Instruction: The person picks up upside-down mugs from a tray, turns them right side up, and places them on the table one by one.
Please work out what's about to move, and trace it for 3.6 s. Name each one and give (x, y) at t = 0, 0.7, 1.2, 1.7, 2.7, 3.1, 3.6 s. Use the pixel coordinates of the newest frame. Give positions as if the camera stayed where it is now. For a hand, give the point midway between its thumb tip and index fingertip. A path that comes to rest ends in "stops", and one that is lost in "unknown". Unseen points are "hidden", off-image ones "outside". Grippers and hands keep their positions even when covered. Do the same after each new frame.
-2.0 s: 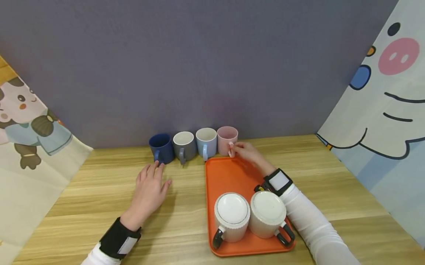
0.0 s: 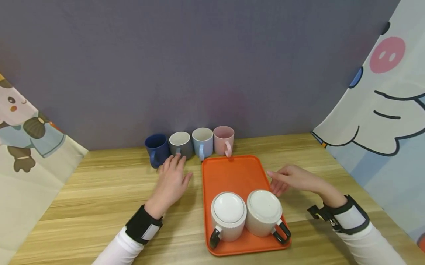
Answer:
white ribbed mug with black handle: (264, 213) (264, 213) (263, 212) (262, 209) (260, 202) (260, 197) (257, 180)
left hand: (189, 167) (197, 165) (204, 165) (210, 163) (216, 160) (219, 158) (220, 153)
right hand: (274, 185) (290, 228) (291, 236) (288, 229) (285, 215) (284, 207) (281, 191)

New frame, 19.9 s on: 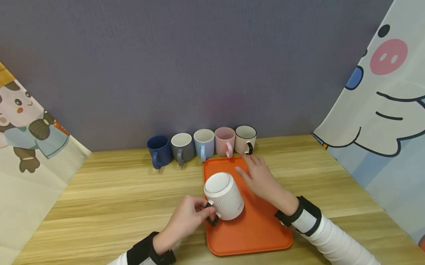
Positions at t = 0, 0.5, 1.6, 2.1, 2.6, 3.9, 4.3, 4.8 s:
white ribbed mug with black handle and lettering: (224, 196) (217, 170) (219, 138) (221, 128) (222, 127) (222, 128) stops
left hand: (216, 215) (212, 187) (217, 154) (220, 144) (222, 144) (222, 147) (224, 148) (228, 149)
right hand: (240, 162) (240, 159) (231, 161) (229, 155) (229, 148) (233, 145) (235, 144) (239, 144)

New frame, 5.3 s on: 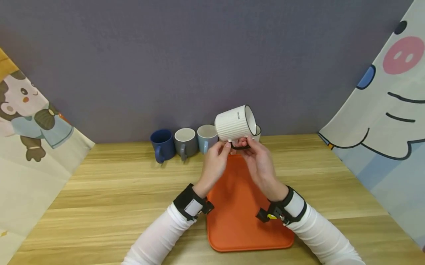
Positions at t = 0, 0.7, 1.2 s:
white ribbed mug with black handle and lettering: (236, 123) (254, 123) (268, 121)
left hand: (233, 146) (229, 149) (217, 154)
right hand: (249, 139) (267, 138) (279, 134)

